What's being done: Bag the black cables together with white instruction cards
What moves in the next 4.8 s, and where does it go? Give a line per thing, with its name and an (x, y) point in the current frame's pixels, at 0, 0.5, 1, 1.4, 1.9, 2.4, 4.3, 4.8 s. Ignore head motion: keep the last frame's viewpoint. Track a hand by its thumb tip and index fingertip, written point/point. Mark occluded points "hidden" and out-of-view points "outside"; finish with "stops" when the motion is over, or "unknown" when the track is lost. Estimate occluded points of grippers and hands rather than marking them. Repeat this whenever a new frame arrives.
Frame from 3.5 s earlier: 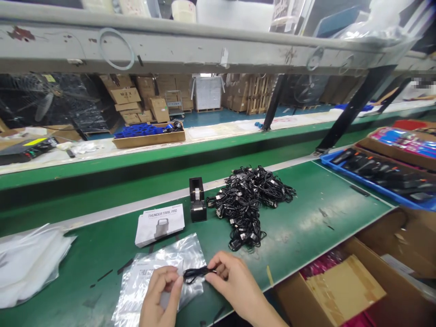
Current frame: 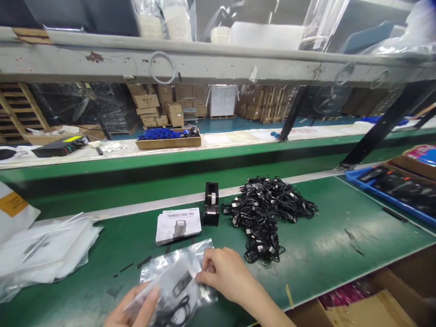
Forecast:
clear plastic bag: (170, 264) (170, 264) (170, 264) (170, 264) (173, 278) (174, 280) hidden hidden
white instruction card: (178, 224) (176, 226) (178, 225) (194, 263) (240, 261) (233, 263) hidden hidden
right hand: (196, 275)/(203, 274) (200, 230)/(183, 216) (200, 224)/(188, 219) (218, 262)/(217, 251) (260, 265)/(262, 273) (251, 266)/(254, 276) (234, 247)/(226, 245) (272, 221)/(270, 219)

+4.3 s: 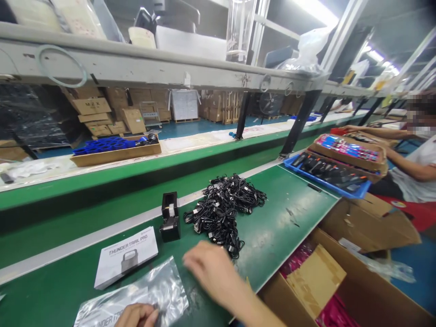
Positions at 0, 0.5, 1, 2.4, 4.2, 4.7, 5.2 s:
clear plastic bag: hidden hidden hidden outside outside outside (136, 322)
white instruction card: hidden hidden hidden outside outside (151, 320) (153, 315)
coiled black cable: hidden (226, 219) (172, 296) (158, 294) hidden outside outside
right hand: (191, 262)/(184, 262) (225, 222)/(225, 221) (186, 293)/(176, 296) (167, 294)/(171, 293) outside (165, 293)/(164, 283) (181, 274)/(168, 289)

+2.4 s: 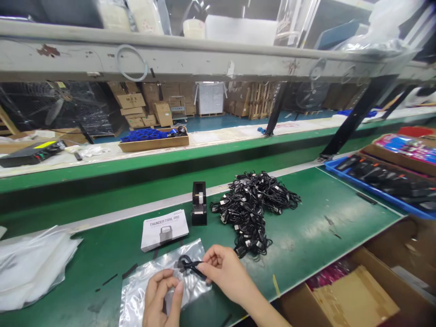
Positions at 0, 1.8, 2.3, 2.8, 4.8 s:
clear plastic bag: (162, 284) (179, 297) (184, 282) (188, 281) (146, 300)
white instruction card: (150, 291) (171, 303) (189, 284) (190, 281) (142, 300)
coiled black cable: (191, 266) hidden (186, 295) (188, 292) (152, 310)
right hand: (199, 268)/(202, 269) (206, 305)/(204, 306) (201, 266)/(199, 258) (213, 254)/(202, 263) (182, 282)/(184, 282)

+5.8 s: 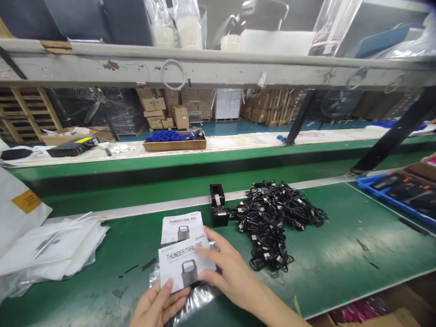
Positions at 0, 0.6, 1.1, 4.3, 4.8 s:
clear plastic bag: (191, 297) (179, 280) (183, 278) hidden hidden
white instruction card: (187, 263) (248, 273) (242, 272) hidden hidden
coiled black cable: hidden hidden hidden (235, 292) (208, 280)
left hand: (186, 280)/(186, 276) (208, 285)/(200, 289) (207, 278)/(205, 296) unknown
right hand: (202, 273)/(199, 252) (254, 264)/(255, 269) (250, 263)/(248, 266) (244, 299)/(236, 297) (216, 283)/(211, 285)

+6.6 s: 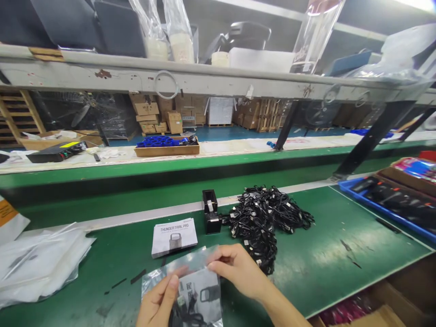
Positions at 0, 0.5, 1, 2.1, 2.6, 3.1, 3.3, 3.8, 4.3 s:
clear plastic bag: (191, 291) (201, 292) hidden (170, 302) hidden hidden hidden hidden hidden
white instruction card: (195, 295) (201, 292) hidden (168, 298) hidden hidden hidden hidden hidden
coiled black cable: (189, 315) (195, 308) hidden outside hidden hidden hidden hidden hidden
clear plastic bag: (150, 283) (150, 283) (150, 283) (150, 283) (150, 283) (150, 283) (150, 283) (173, 290) (171, 292)
white instruction card: (174, 237) (174, 237) (174, 237) (174, 237) (175, 237) (164, 267) (175, 280) (245, 269) (241, 279)
left hand: (182, 277)/(188, 270) (196, 275)/(189, 264) unknown
right hand: (210, 269)/(205, 269) (223, 266)/(207, 273) (213, 210)/(213, 217) (196, 292)/(193, 258) (200, 239)/(178, 228) (191, 258)/(186, 262) (195, 278)/(192, 258) (261, 265)/(260, 275) (259, 272)/(257, 283)

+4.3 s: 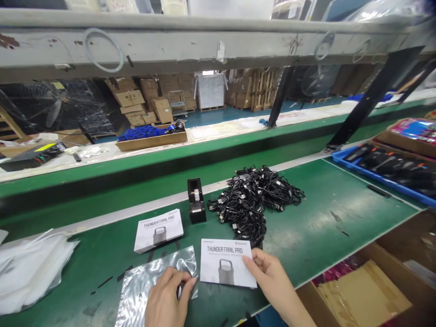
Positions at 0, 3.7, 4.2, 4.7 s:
clear plastic bag: (155, 286) (139, 306) outside hidden
white instruction card: (228, 263) (142, 303) (148, 315) hidden
right hand: (241, 256)/(242, 265) (191, 280)/(183, 281) outside (195, 308)/(186, 251)

